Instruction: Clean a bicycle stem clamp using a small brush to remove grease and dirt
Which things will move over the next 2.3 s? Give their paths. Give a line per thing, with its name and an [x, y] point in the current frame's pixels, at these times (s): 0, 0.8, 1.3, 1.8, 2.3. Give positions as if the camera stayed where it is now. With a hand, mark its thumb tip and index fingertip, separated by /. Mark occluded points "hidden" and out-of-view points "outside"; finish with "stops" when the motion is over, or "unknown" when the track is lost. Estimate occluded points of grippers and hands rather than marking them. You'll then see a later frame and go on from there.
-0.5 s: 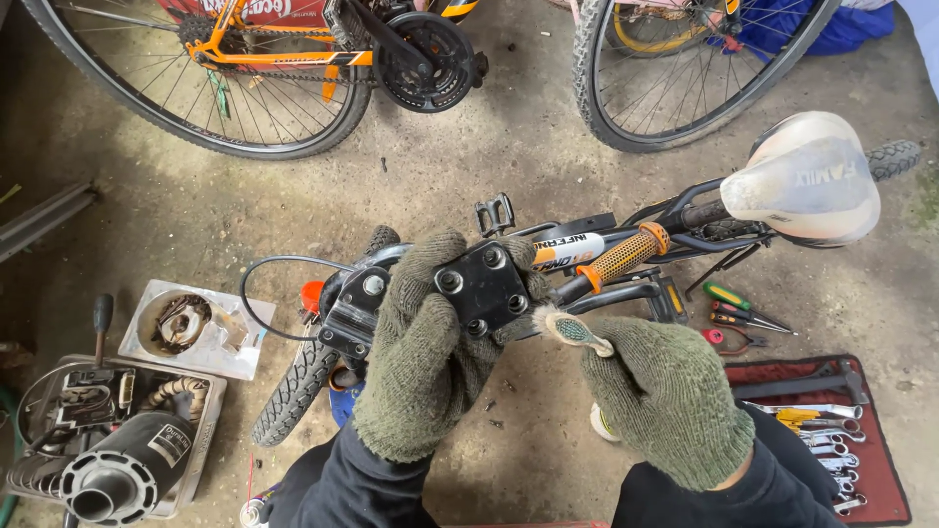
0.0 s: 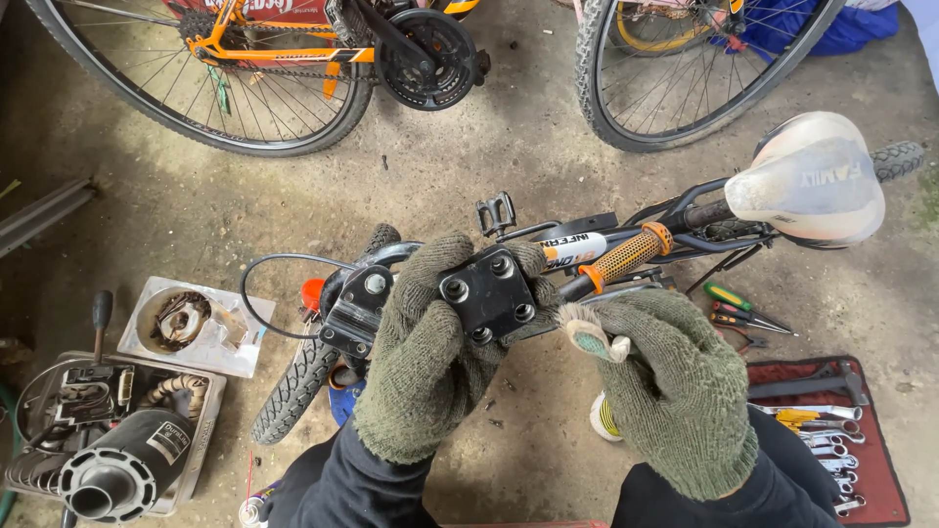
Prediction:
black four-hole stem clamp plate: [489, 296] [488, 291] [489, 288] [498, 284] [550, 319]
small white and green toothbrush: [591, 337] [572, 333] [542, 347] [545, 337] [590, 296]
left hand: [452, 318]/[460, 243] [451, 313]/[463, 238] [472, 321]/[461, 259] [475, 318]/[475, 256] [549, 350]/[550, 275]
right hand: [597, 354]/[599, 315] [592, 371]/[577, 321] [572, 378]/[561, 332] [569, 384]/[557, 337] [593, 361]/[593, 307]

